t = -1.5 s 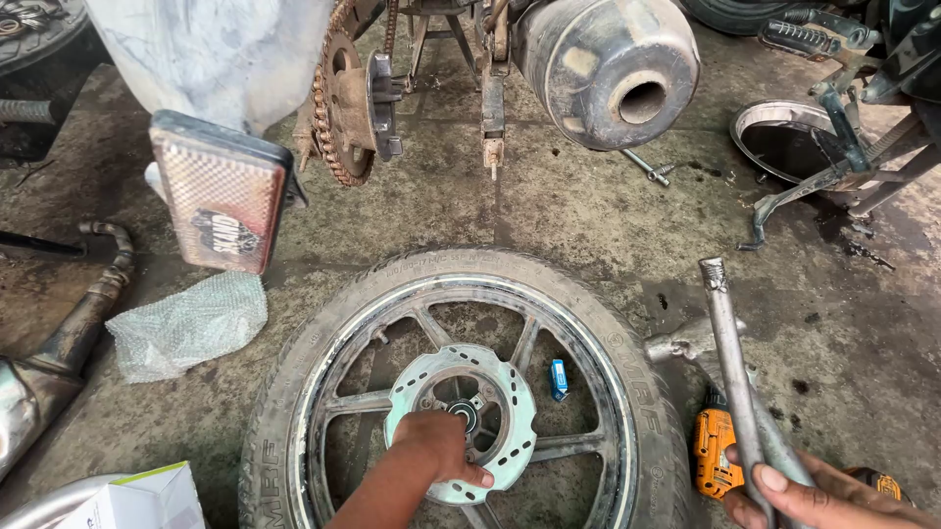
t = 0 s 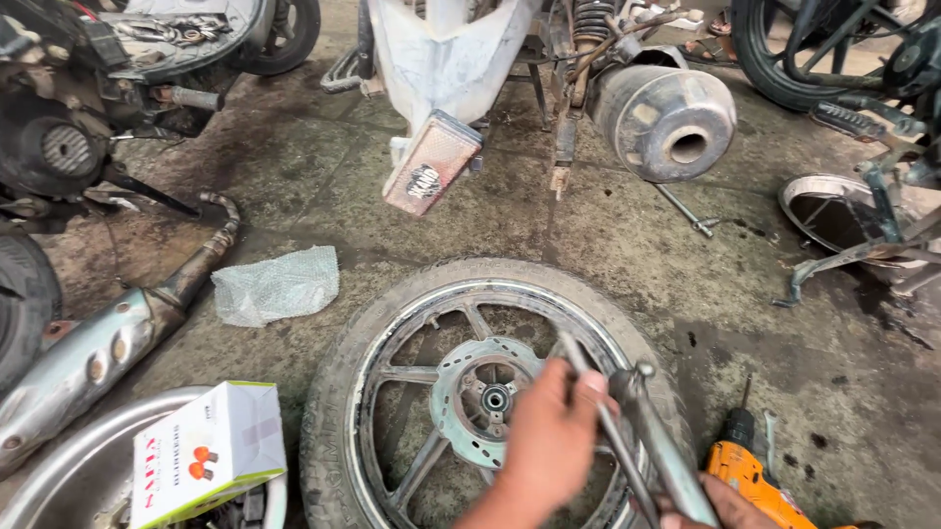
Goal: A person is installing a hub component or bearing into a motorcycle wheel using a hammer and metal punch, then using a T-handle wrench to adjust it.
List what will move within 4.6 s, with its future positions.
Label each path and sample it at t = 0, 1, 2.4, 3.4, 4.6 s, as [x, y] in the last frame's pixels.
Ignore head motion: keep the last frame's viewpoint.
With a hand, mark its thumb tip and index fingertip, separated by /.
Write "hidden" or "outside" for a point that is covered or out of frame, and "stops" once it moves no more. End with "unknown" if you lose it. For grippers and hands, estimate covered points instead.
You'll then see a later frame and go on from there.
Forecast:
long steel axle rod (punch): [606, 422] [501, 341] [504, 338] [495, 357] [523, 297]
metal-handled hammer: [665, 448] [685, 359] [641, 319] [569, 449] [693, 412]
left hand: [598, 377]/[599, 393] [498, 362]/[492, 338] [502, 363]/[497, 339] [498, 368]/[496, 347] [548, 325]/[545, 306]
right hand: [668, 510]/[676, 474] [682, 425]/[690, 398] [634, 390]/[662, 294] [518, 424]/[536, 342] [611, 403]/[642, 302]

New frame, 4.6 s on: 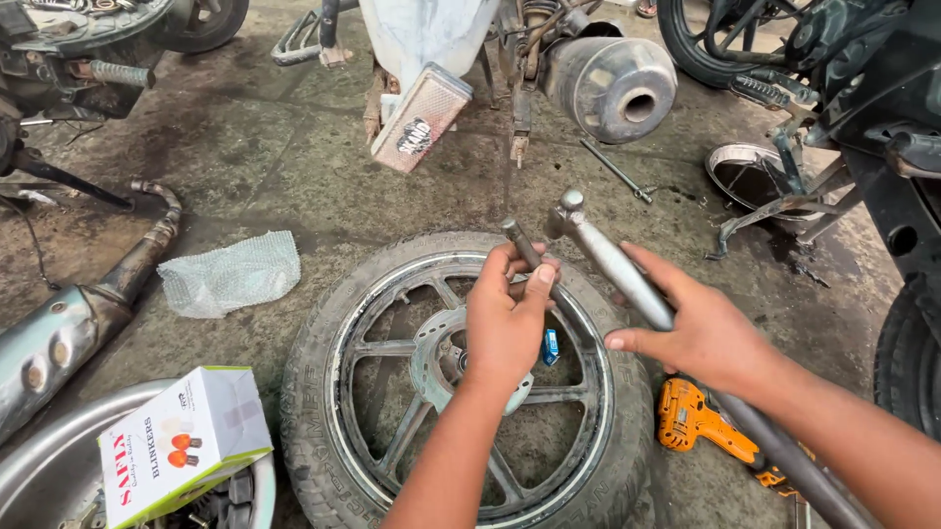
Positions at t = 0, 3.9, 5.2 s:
toothed metal sensor ring: hidden [277, 326] [484, 406]
left hand: [549, 272]/[543, 255] [236, 310]/[262, 311] [452, 409]/[446, 408]
right hand: [611, 337]/[633, 246] [651, 365]/[630, 353] [497, 396]/[506, 386]

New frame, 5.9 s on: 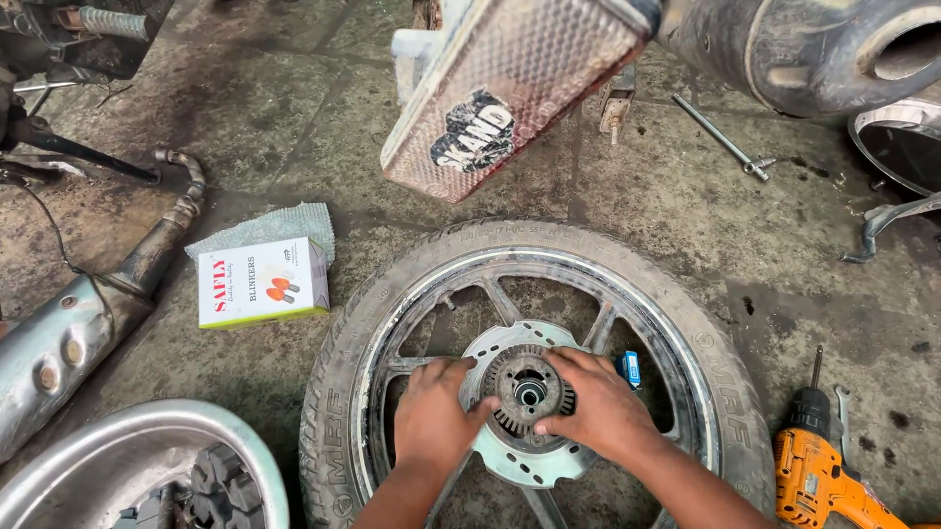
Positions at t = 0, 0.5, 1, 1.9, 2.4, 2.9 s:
toothed metal sensor ring: [528, 392] [529, 396] [530, 374] [531, 394] stops
left hand: [495, 404]/[470, 361] [527, 448]/[501, 381] [492, 388]/[475, 366] [501, 403]/[491, 371] [516, 425]/[491, 378] [519, 427]/[488, 381]
right hand: [538, 432]/[551, 350] [537, 464]/[549, 369] [578, 352]/[555, 367] [563, 399]/[578, 380] [561, 394]/[576, 376] [561, 388]/[572, 373]

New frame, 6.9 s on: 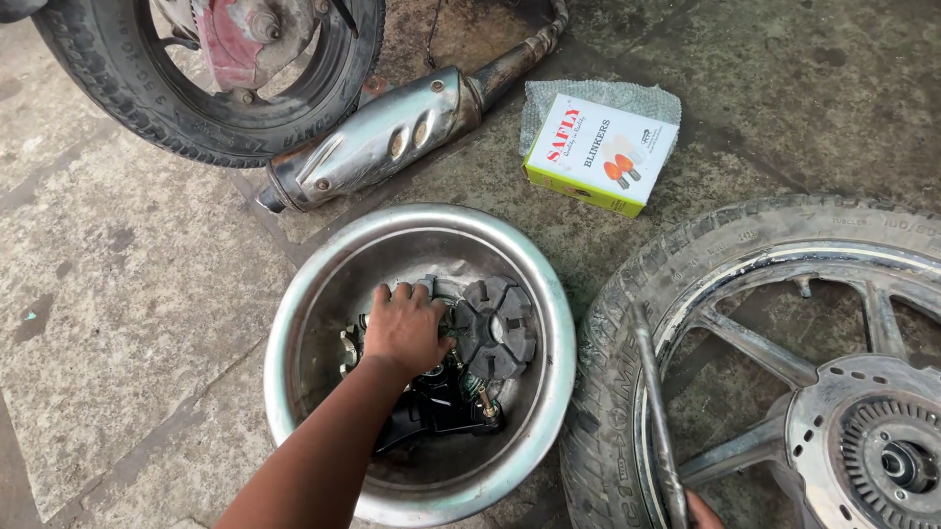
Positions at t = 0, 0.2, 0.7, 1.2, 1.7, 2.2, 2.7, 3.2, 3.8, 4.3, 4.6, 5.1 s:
long steel axle rod (punch): [657, 411] [627, 401] [594, 386] [605, 386] [608, 388] [606, 386] [604, 385] [603, 383] [607, 383] stops
round black rubber damper: [496, 328] [496, 328] [496, 328] [496, 328] [496, 328] [496, 328] [496, 328] [496, 328] [496, 328] [496, 328] [496, 328] [475, 314]
left hand: [435, 329]/[434, 314] [431, 316]/[435, 309] [440, 325]/[435, 325] [457, 328]/[448, 323] [451, 340]/[449, 336] [445, 384]/[439, 379] [442, 372]/[440, 378] [455, 371]/[439, 366] [434, 379]/[427, 390] [450, 373]/[440, 365] [457, 329]/[467, 334] [496, 366]/[492, 353]
right hand: [647, 514]/[659, 470] [635, 496]/[652, 458] [609, 474]/[619, 435] [612, 474]/[622, 436] [617, 475]/[627, 438] [616, 472]/[634, 436] [615, 472]/[629, 434] [612, 472]/[628, 434] [618, 470]/[634, 432] [620, 467]/[637, 431] [622, 469]/[640, 433] [625, 474]/[642, 437]

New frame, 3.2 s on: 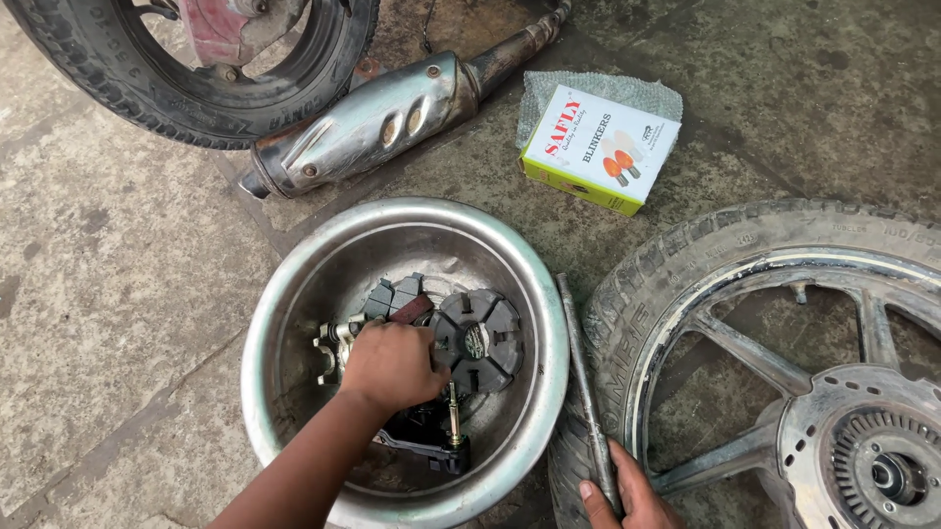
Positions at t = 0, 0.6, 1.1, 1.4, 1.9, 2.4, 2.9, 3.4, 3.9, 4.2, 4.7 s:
long steel axle rod (punch): [587, 391] [593, 391] [595, 389] [597, 390] [597, 395] [596, 400] [595, 398] [529, 373] [491, 387] [502, 414] [522, 436]
steel basin: [406, 361] [406, 361] [406, 361] [406, 361] [406, 361] [391, 366] [385, 370] [396, 353] stops
round black rubber damper: [476, 339] [476, 339] [476, 339] [476, 339] [455, 316] [432, 316] stops
left hand: [436, 374]/[419, 368] [414, 380]/[407, 391] [430, 375]/[421, 366] [439, 331]/[449, 337] [478, 371]/[475, 357] [419, 372]/[424, 375] [423, 380]/[426, 384] [421, 378]/[423, 382] [420, 382]/[417, 386] [454, 367]/[449, 371] outside
right hand: [592, 481]/[609, 442] [598, 479]/[615, 441] [600, 476]/[618, 440] [602, 478]/[622, 443] [605, 483]/[624, 446] [603, 488]/[622, 450] [605, 488]/[626, 450] [558, 471]/[576, 412] [532, 479]/[538, 394] [550, 474]/[564, 413] outside

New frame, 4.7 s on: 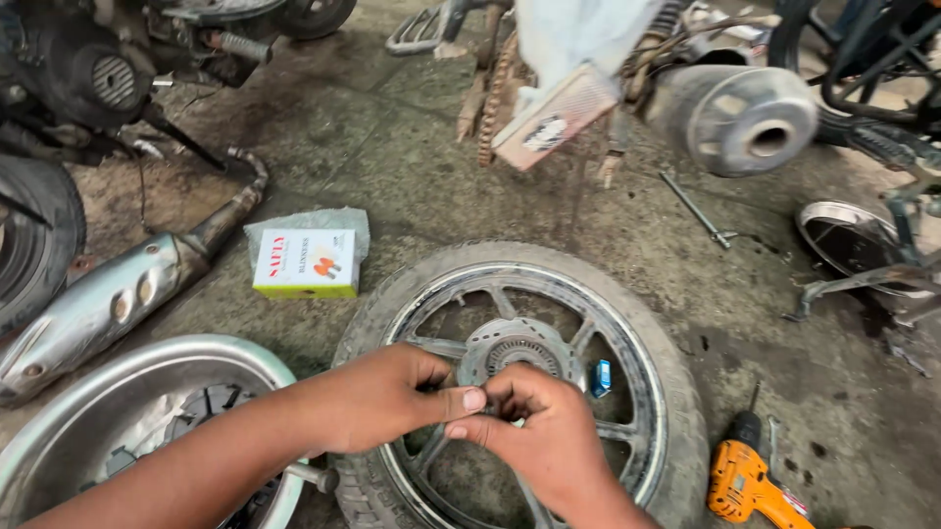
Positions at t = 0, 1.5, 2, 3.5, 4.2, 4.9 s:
left hand: [477, 408]/[443, 426] [531, 413]/[498, 340] stops
right hand: [461, 422]/[478, 415] [553, 380]/[537, 369] [528, 366]/[546, 370] [412, 459]/[404, 422] [547, 369]/[544, 365] [541, 374]/[548, 368]

